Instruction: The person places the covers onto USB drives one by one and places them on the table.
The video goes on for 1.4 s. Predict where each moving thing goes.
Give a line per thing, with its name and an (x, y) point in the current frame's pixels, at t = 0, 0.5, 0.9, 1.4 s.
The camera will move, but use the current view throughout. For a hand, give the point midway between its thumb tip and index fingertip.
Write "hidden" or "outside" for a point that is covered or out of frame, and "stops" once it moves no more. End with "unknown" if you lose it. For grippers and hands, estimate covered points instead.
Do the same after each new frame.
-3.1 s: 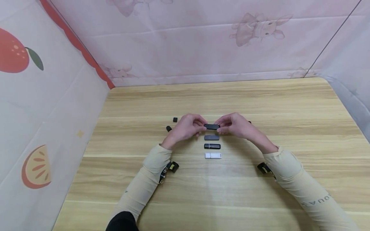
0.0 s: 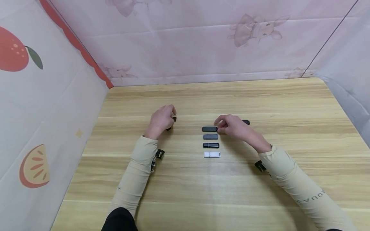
right hand: (214, 127) (216, 126) (225, 120) (237, 120)

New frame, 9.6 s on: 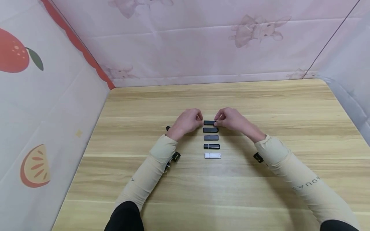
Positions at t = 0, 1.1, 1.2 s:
left hand: (200, 121) (165, 124) (165, 125)
right hand: (213, 122) (222, 120) (222, 121)

